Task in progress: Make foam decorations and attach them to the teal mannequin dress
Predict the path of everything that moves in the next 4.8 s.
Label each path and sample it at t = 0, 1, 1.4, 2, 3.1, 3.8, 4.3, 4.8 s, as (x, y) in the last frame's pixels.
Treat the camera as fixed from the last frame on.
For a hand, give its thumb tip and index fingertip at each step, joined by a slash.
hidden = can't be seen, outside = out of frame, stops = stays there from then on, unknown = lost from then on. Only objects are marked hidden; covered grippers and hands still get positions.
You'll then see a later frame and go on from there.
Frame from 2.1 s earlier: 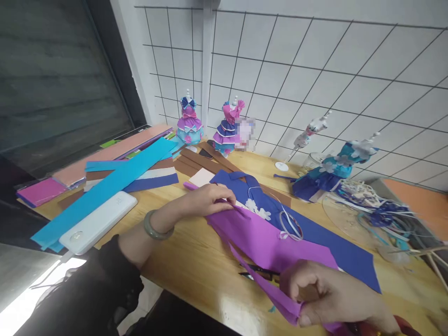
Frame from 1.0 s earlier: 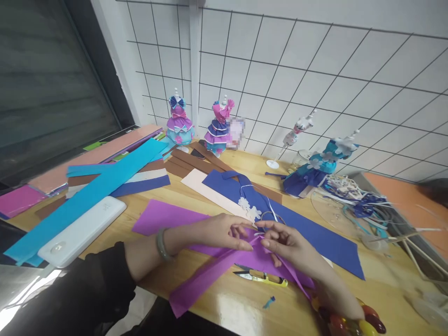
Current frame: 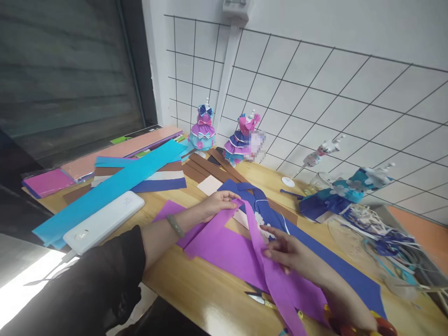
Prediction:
narrow purple foam strip: (245, 205) (258, 205) (269, 182) (252, 187) (231, 188) (233, 189) (237, 190) (236, 191)
narrow dark blue foam strip: (260, 198) (260, 198) hidden hidden (287, 192) (388, 262) (285, 281) (291, 273)
left hand: (240, 207)/(241, 200) (243, 211)/(244, 203) (246, 235)/(250, 228) (244, 218)/(245, 215) (236, 198)/(237, 191) (232, 190)/(241, 195) (239, 202)/(242, 196) (239, 204)/(242, 198)
right hand: (267, 250)/(260, 226) (282, 216)/(277, 195) (280, 179)/(282, 173) (272, 168)/(275, 162) (304, 173)/(305, 175) (361, 219)/(354, 234) (261, 250)/(257, 248) (266, 215)/(266, 215)

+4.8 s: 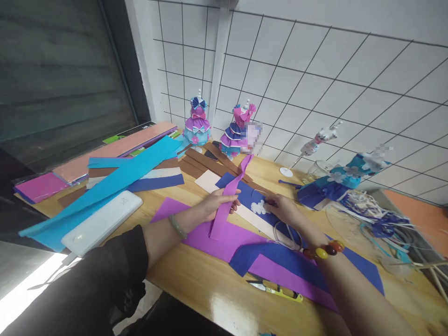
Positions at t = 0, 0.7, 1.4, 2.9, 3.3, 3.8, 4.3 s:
narrow purple foam strip: (234, 185) (234, 184) (235, 186) (242, 189) (243, 185) stops
white foam flower cutouts: (258, 207) (261, 208) (261, 206) (240, 211) (238, 214) stops
left hand: (237, 197)/(240, 191) (238, 198)/(241, 193) (239, 200)/(241, 195) (232, 203)/(229, 204) stops
right hand: (265, 206)/(265, 206) (268, 212)/(269, 209) (267, 209)/(271, 210) (242, 215)/(242, 207) (238, 218)/(235, 215) (240, 217)/(240, 218) (244, 222)/(242, 223)

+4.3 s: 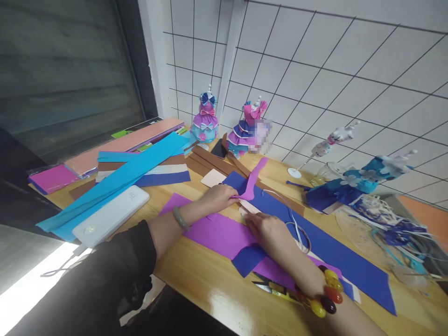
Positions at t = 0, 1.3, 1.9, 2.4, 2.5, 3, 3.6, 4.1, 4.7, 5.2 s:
narrow purple foam strip: (251, 185) (264, 187) (282, 197) (276, 189) (276, 189) (284, 188) (290, 205) (288, 202) (271, 188) (278, 191)
narrow dark blue foam strip: (258, 254) (289, 264) (289, 257) (293, 248) (293, 248) (291, 244) (336, 241) (357, 120) (288, 201) (287, 206)
left hand: (240, 202)/(238, 202) (277, 200)/(276, 201) (280, 208)/(276, 208) (272, 198)/(270, 198) (272, 197)/(270, 198) (285, 217)/(282, 215) (293, 243)/(290, 238) (298, 239)/(294, 225) (295, 236)/(293, 231) (295, 237)/(297, 230)
right hand: (251, 223)/(248, 224) (270, 237)/(263, 236) (277, 235)/(270, 238) (287, 228)/(282, 232) (287, 227)/(282, 231) (288, 225)/(284, 230) (356, 219)/(355, 222) (391, 121)/(386, 115) (300, 229)/(290, 217) (305, 241)/(288, 222)

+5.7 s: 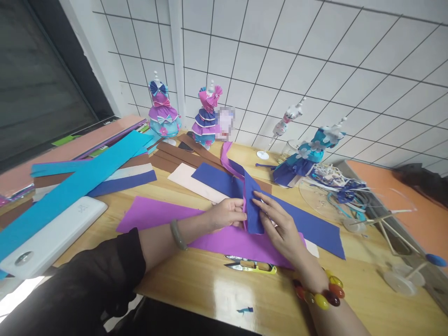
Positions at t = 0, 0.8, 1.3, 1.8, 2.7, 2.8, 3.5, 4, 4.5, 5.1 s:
narrow purple foam strip: (240, 177) (241, 181) (241, 180) (238, 179) (233, 176) (234, 176) (229, 173) (221, 168) (224, 174) (220, 174)
narrow dark blue foam strip: (251, 189) (252, 188) (252, 189) (247, 188) (245, 188) (246, 189) (241, 193) (236, 187) (235, 188) (231, 181)
left hand: (256, 218)/(257, 213) (253, 226)/(258, 211) (251, 226)/(257, 209) (254, 211)/(255, 209) (256, 209)/(259, 204) (256, 211)/(259, 205) (246, 197)/(251, 200) (235, 180)/(237, 177) (243, 194)/(242, 193) (241, 193)/(238, 196)
right hand: (263, 216)/(251, 201) (258, 214)/(254, 196) (257, 214)/(253, 196) (254, 216)/(253, 195) (255, 209)/(252, 196) (255, 210)/(248, 204) (248, 219)/(247, 223) (244, 222)/(242, 223) (243, 219)/(243, 225) (242, 222)/(240, 222)

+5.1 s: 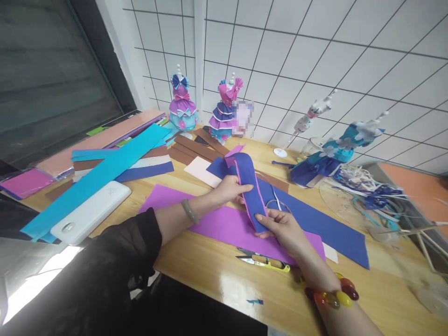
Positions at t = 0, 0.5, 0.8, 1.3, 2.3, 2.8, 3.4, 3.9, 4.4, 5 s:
narrow purple foam strip: (236, 167) (240, 166) (239, 162) (239, 161) (236, 159) stops
narrow dark blue foam strip: (247, 175) (250, 171) (250, 171) (250, 170) (249, 170) (249, 169) (250, 167) (251, 167) (247, 163) (250, 166)
left hand: (257, 187)/(254, 190) (261, 194)/(258, 195) (260, 192)/(258, 193) (260, 192)/(257, 193) (258, 186)/(258, 190) (258, 186)/(256, 186) (258, 184)/(250, 186) (256, 182)/(251, 186) (253, 178)/(251, 180) (258, 188)/(257, 184)
right hand: (257, 216)/(254, 217) (257, 217)/(254, 214) (255, 221)/(252, 214) (256, 219)/(252, 218) (253, 223)/(254, 216) (252, 221)/(254, 216) (251, 220)/(254, 217) (254, 220)/(255, 215) (265, 270)/(261, 264) (263, 253)/(263, 256)

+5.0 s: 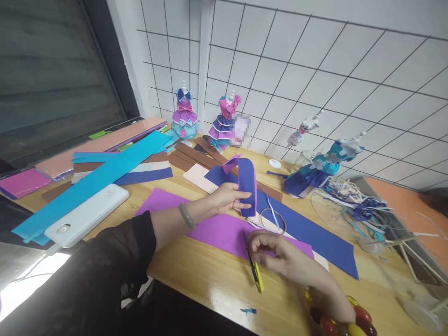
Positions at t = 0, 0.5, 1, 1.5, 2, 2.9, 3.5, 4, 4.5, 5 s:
narrow purple foam strip: (234, 164) (236, 170) (244, 179) (244, 184) stops
narrow dark blue foam strip: (246, 175) (253, 184) (256, 196) (257, 199) stops
yellow thread snips: (254, 266) (280, 221) (277, 224) (273, 228) (272, 228) (271, 227) (270, 225) (268, 223) stops
left hand: (253, 196)/(252, 193) (257, 203)/(256, 200) (261, 214)/(261, 208) (260, 218)/(261, 212) (259, 216)/(260, 210) (258, 217)/(258, 211) (258, 217)/(259, 211) stops
right hand: (257, 258)/(257, 261) (280, 213)/(277, 221) (277, 213)/(269, 226) (271, 217)/(263, 229) (272, 216)/(263, 229) (271, 216)/(262, 229) (270, 216)/(264, 229) (269, 217)/(263, 229) (269, 216)/(265, 229) (268, 216)/(268, 231)

